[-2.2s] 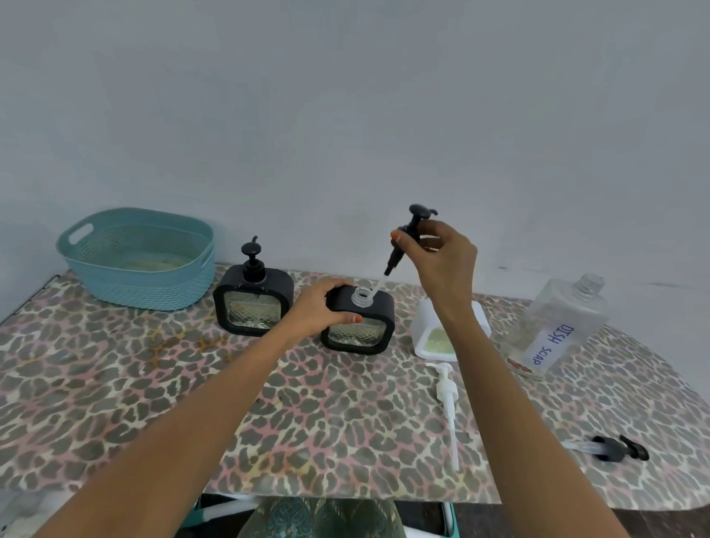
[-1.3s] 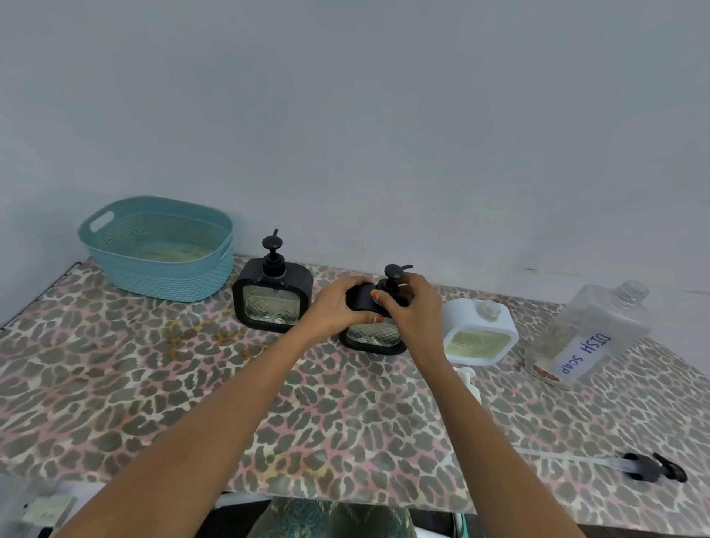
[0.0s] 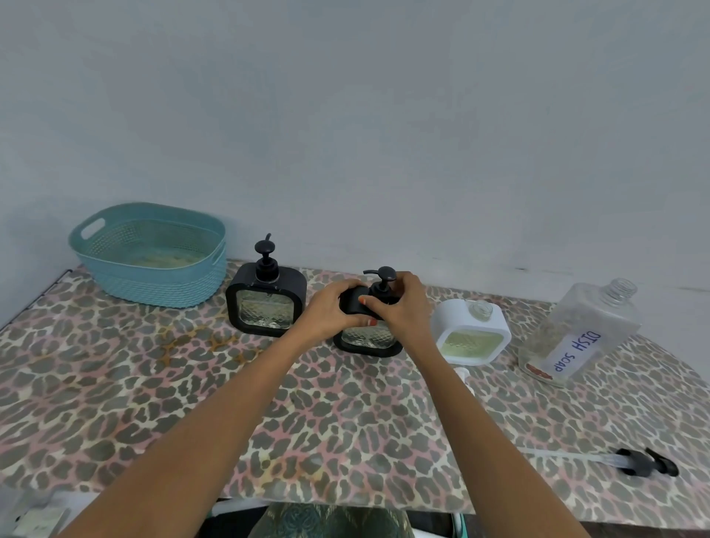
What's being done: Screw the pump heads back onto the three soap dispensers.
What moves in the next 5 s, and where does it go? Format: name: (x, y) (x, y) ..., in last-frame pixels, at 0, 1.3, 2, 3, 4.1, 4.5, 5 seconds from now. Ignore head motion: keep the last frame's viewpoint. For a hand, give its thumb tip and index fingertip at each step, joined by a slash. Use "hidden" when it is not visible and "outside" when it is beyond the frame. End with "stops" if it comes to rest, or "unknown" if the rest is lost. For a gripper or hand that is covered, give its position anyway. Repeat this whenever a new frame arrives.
left hand: (376, 320)/(368, 286) (376, 319)/(367, 284) (375, 318)/(367, 283) (376, 319)/(369, 284) (378, 317)/(364, 279) (362, 308)/(355, 282) (447, 331)/(439, 297)
right hand: (363, 295)/(385, 281) (362, 294)/(388, 276) (365, 296)/(380, 274) (362, 295)/(379, 288) (383, 298)/(387, 283) (425, 307)/(421, 308) (472, 359)/(469, 359)

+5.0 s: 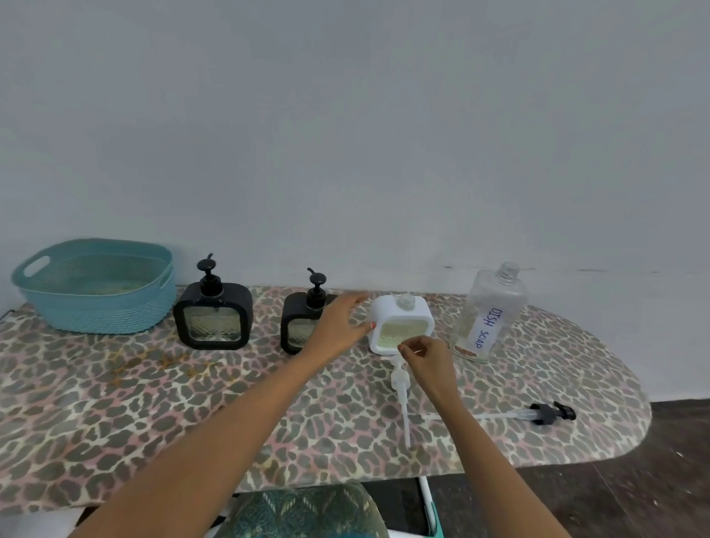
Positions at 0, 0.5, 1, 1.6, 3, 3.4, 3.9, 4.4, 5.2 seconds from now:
white pump head: (399, 379) (397, 377) (415, 348) (441, 242) (409, 291) stops
left hand: (375, 321)/(367, 293) (405, 314)/(388, 288) (403, 318)/(390, 294) (405, 317)/(391, 294) (405, 318)/(396, 301) stops
right hand: (402, 344)/(400, 345) (392, 368)/(405, 391) (409, 346)/(417, 358) (433, 247)/(444, 238) (391, 301)/(414, 289) (400, 302)/(410, 288) stops

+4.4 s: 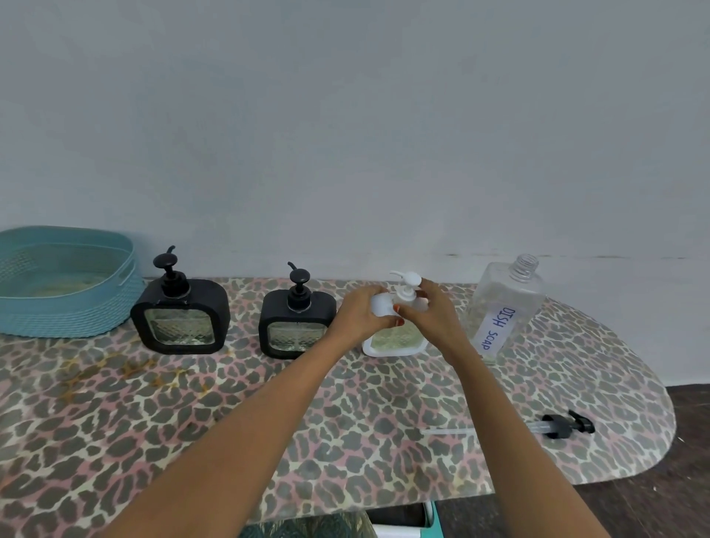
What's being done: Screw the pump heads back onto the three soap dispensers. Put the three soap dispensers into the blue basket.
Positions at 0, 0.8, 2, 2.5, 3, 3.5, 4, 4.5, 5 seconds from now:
left hand: (404, 318)/(390, 298) (404, 319)/(390, 300) (404, 318)/(391, 300) (406, 320)/(392, 295) (405, 318)/(392, 296) (392, 315)/(382, 285) (332, 328)/(331, 293) (195, 328)/(190, 295) (150, 307)/(132, 273)
right hand: (395, 302)/(403, 278) (400, 304)/(405, 284) (395, 301)/(404, 288) (397, 300)/(402, 287) (393, 297)/(402, 295) (403, 304)/(413, 286) (372, 318)/(381, 304) (245, 328)/(261, 311) (189, 305)/(212, 283)

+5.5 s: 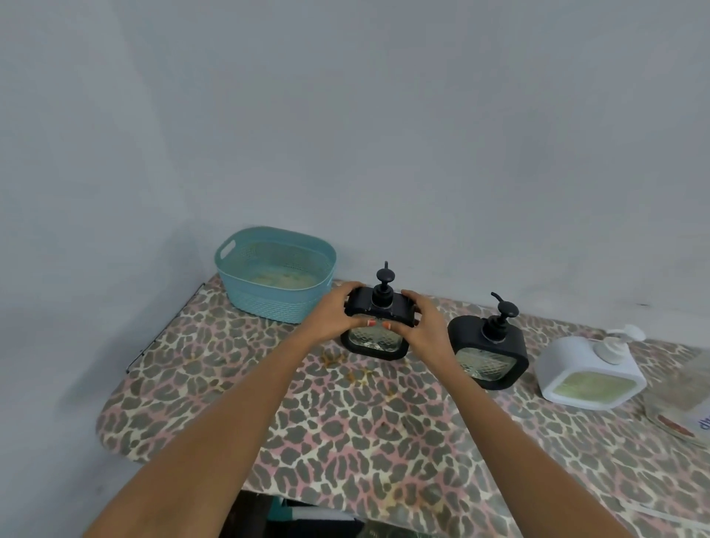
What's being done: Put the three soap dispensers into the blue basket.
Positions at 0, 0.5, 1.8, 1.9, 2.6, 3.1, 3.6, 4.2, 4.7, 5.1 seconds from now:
black pump head: (501, 317) (501, 317) (501, 317) (501, 317) (501, 317) (501, 317) (501, 317) (501, 317) (493, 316) (487, 316)
black square soap dispenser: (488, 353) (488, 353) (488, 353) (488, 353) (488, 353) (488, 353) (488, 353) (488, 353) (480, 355) (474, 358)
black square soap dispenser: (377, 325) (355, 316) (266, 258) (264, 261) (258, 261) (246, 257) stops
left hand: (374, 324)/(365, 286) (351, 314)/(337, 279) (263, 265)/(240, 251) (261, 268)/(236, 256) (253, 265)/(233, 255) (274, 269)/(256, 243) (387, 314)/(371, 277) (474, 356)/(454, 308) (478, 353)/(467, 312) (468, 357)/(465, 322)
right hand: (383, 321)/(400, 291) (363, 313)/(374, 271) (284, 240)/(265, 220) (281, 242)/(265, 223) (276, 248)/(262, 222) (298, 261)/(305, 245) (397, 304)/(406, 283) (521, 355)/(533, 333) (498, 363)/(509, 322) (493, 365)/(498, 328)

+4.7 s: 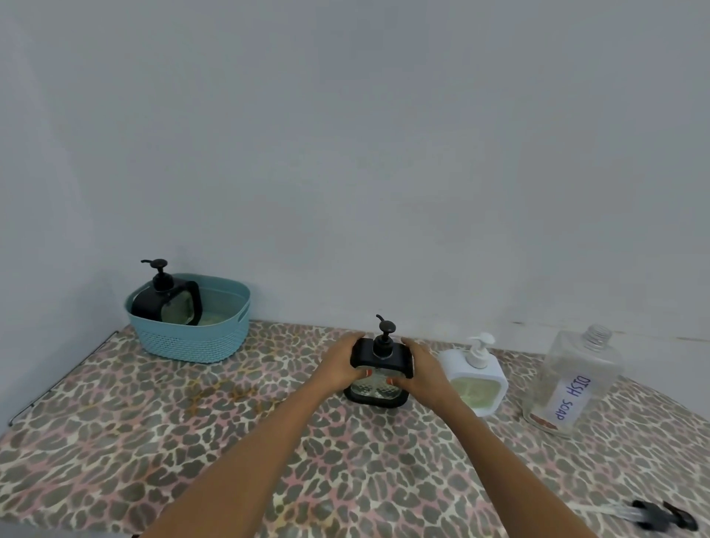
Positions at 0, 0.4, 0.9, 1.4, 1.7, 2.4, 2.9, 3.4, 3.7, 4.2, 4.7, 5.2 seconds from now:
black pump head: (385, 336) (377, 336) (312, 298) (220, 240) (199, 245) (192, 285) (194, 282) (189, 279) stops
black square soap dispenser: (378, 374) (371, 376) (310, 345) (226, 285) (208, 283) (199, 310) (201, 308) (189, 305) stops
left hand: (371, 370)/(364, 335) (360, 373)/(359, 343) (292, 343)/(290, 308) (205, 280)/(198, 256) (196, 279)/(176, 262) (194, 306)/(165, 292) (193, 307)/(163, 290) (190, 307)/(175, 291) (238, 322)/(219, 297) (354, 350)/(334, 321) (447, 375)/(425, 339) (458, 382)/(445, 355)
right hand: (389, 378)/(399, 341) (383, 379)/(388, 346) (320, 348)/(325, 311) (244, 280)/(236, 253) (224, 265)/(207, 245) (214, 294)/(192, 278) (223, 296)/(216, 292) (227, 298)/(222, 286) (262, 311)/(261, 301) (388, 348)/(389, 335) (488, 377)/(492, 359) (481, 390)/(491, 355)

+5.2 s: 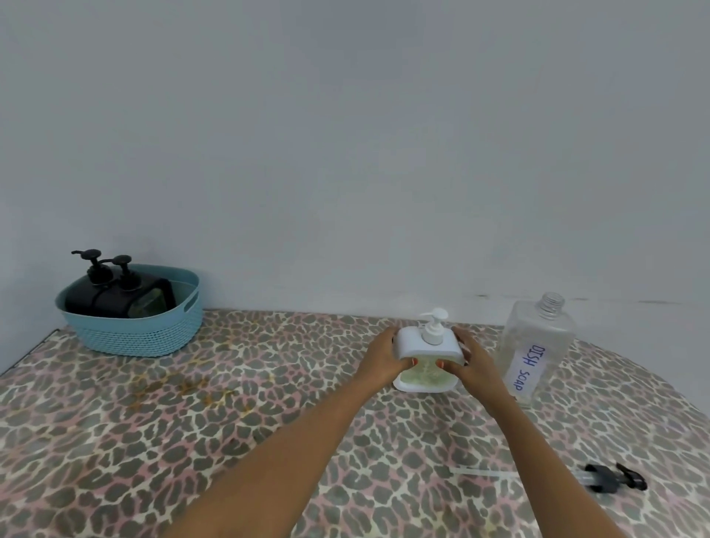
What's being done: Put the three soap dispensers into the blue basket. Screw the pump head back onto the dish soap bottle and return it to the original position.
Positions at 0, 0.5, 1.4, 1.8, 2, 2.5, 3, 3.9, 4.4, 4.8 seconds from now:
white square soap dispenser: (426, 361) (373, 342) (167, 269) (172, 283) (177, 294) (175, 298) (160, 298) stops
white pump head: (435, 325) (380, 303) (160, 223) (165, 252) (167, 265) (163, 274) (157, 274) stops
clear dish soap bottle: (532, 351) (532, 351) (532, 351) (532, 351) (532, 351) (532, 351) (532, 351) (532, 351) (532, 351) (511, 348)
left hand: (415, 359)/(404, 333) (358, 341)/(348, 316) (145, 268)/(119, 248) (162, 288)/(131, 278) (166, 296)/(136, 284) (162, 294)/(141, 284) (172, 301)/(173, 297) (430, 343)/(423, 330) (519, 353)/(494, 313) (509, 347)/(493, 312)
right hand: (438, 367)/(450, 330) (382, 343)/(389, 312) (189, 258)/(175, 224) (197, 267)/(173, 257) (198, 277)/(183, 271) (194, 290)/(176, 279) (222, 298)/(222, 291) (481, 347)/(487, 339) (547, 349)/(581, 336) (517, 341)/(535, 320)

